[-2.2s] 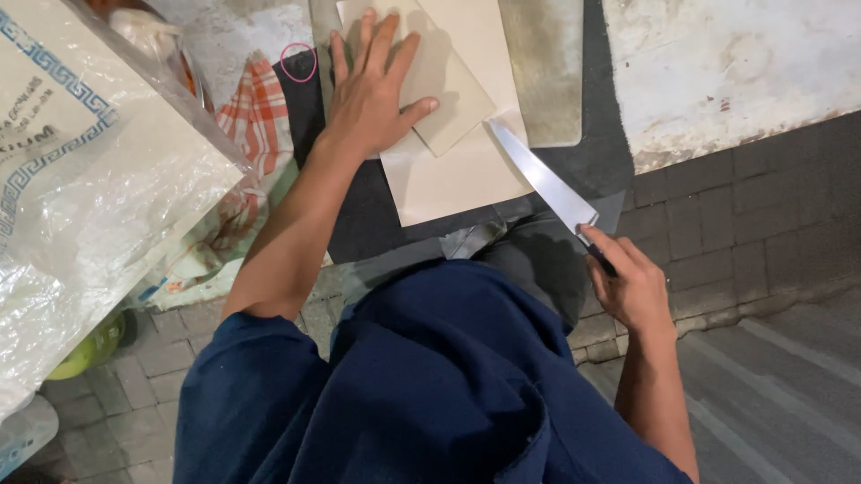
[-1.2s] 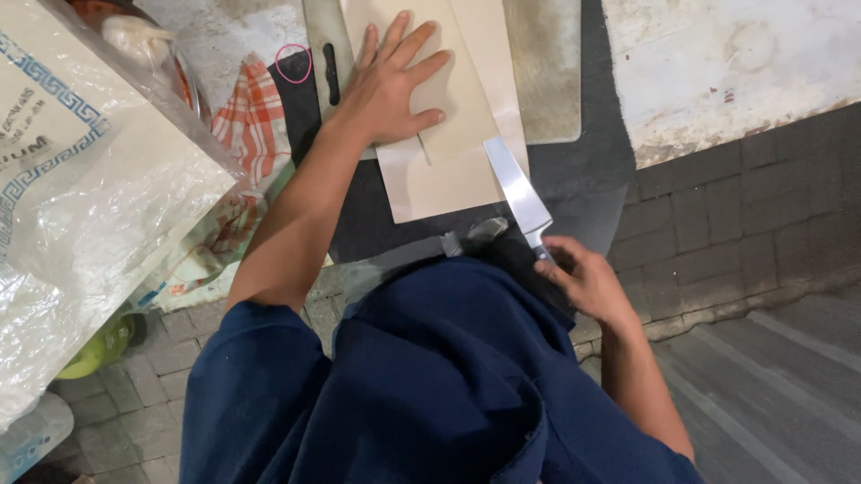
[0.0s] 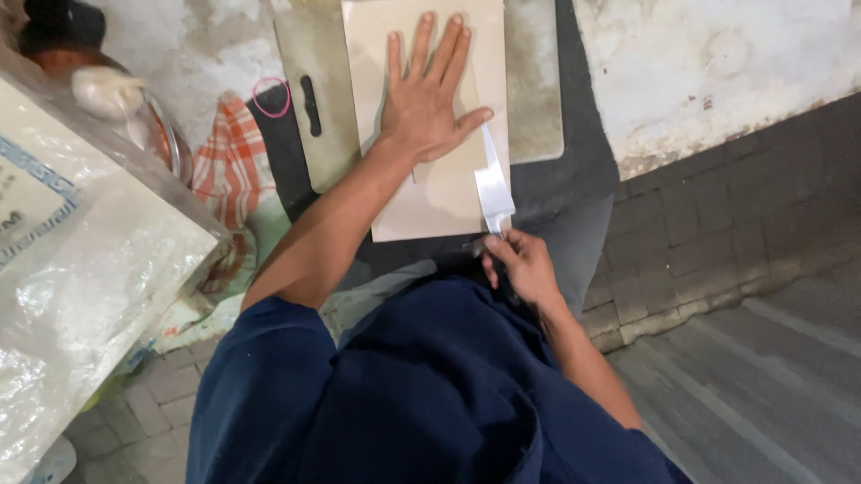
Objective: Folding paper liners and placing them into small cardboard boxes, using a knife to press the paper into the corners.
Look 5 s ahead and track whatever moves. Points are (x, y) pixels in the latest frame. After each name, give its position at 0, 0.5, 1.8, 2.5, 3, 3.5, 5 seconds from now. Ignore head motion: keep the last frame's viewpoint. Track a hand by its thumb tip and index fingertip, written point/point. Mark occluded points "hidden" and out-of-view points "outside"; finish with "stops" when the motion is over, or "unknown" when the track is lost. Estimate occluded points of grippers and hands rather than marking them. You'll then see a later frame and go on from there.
chef's knife with black handle: (495, 196) (521, 217) (546, 193) (529, 161) (577, 136) (615, 89) (625, 189)
folded brown paper stack: (451, 121) (475, 140) (485, 133) (479, 137) (475, 133) (443, 136) (443, 136)
left hand: (494, 106)/(468, 25) (523, 142)/(511, 65) (498, 96)/(504, 46) (509, 120)/(505, 50) (498, 109)/(487, 37) (414, 59)/(438, 6) (474, 200)/(481, 155)
right hand: (487, 234)/(490, 251) (510, 266)/(507, 277) (537, 246)/(541, 264) (522, 208)/(537, 228) (548, 204)/(560, 190) (597, 158)/(620, 133) (494, 196)/(495, 169)

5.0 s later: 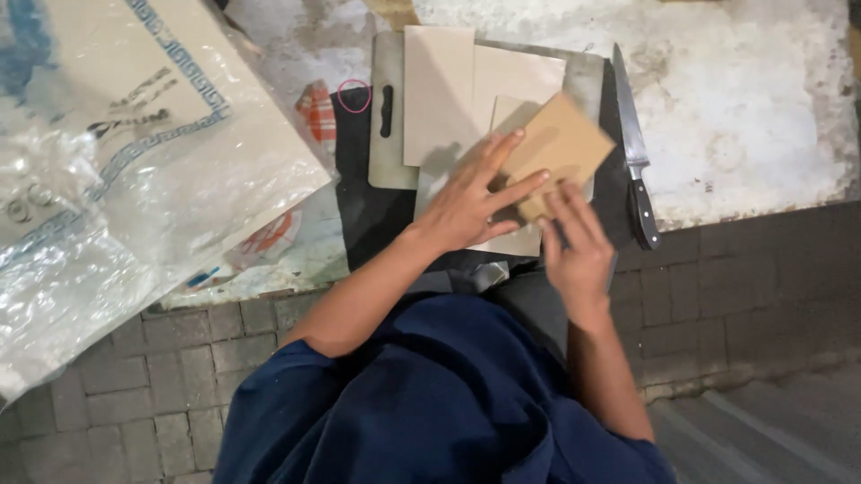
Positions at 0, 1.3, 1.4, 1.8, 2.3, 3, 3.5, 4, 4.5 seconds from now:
brown paper liner strip: (439, 94) (440, 90) (442, 90) (410, 79) (389, 78) (503, 156) (558, 204) (533, 173) (529, 171)
small brown cardboard box: (556, 151) (608, 143) (609, 142) (590, 143) (550, 142) (551, 123) stops
left hand: (519, 221)/(547, 175) (445, 130)/(382, 96) (459, 147)/(388, 101) (422, 142)/(386, 114) (394, 134)/(352, 84) (475, 143)/(476, 124) (523, 181)/(541, 162) (492, 155)/(508, 131) (492, 136)/(512, 122)
right hand: (542, 217)/(552, 192) (586, 232)/(611, 207) (589, 229)/(611, 210) (572, 231)/(600, 206) (543, 235)/(601, 210) (593, 216)/(609, 194) (564, 229)/(566, 208) (581, 228)/(586, 197) (560, 219)/(592, 191)

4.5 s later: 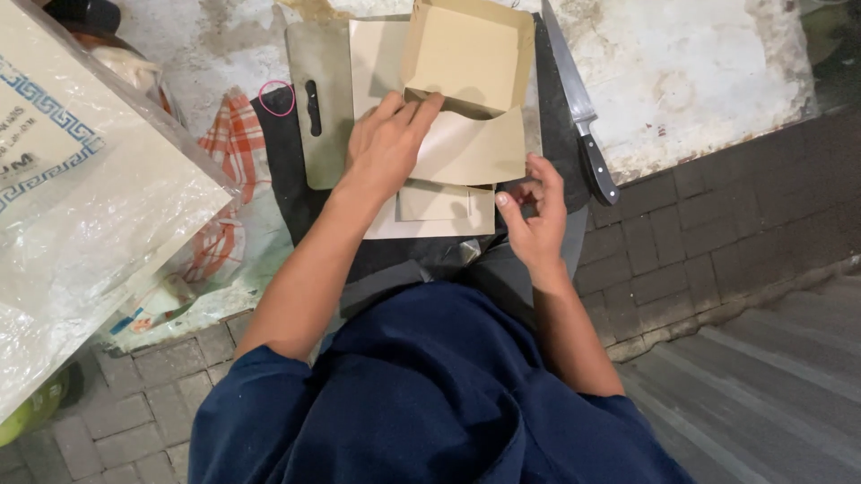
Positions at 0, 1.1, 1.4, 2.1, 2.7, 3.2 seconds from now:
small brown cardboard box: (465, 94) (463, 97) (464, 96) (468, 97) (471, 129) (453, 138)
left hand: (419, 118)/(435, 100) (415, 188)/(401, 160) (411, 191)/(403, 160) (446, 153)/(432, 111) (406, 107)/(430, 71) (426, 196)/(427, 148)
right hand: (503, 193)/(530, 158) (477, 205)/(491, 179) (478, 192)/(491, 169) (487, 194)/(504, 170) (503, 192)/(547, 150) (494, 190)/(538, 152)

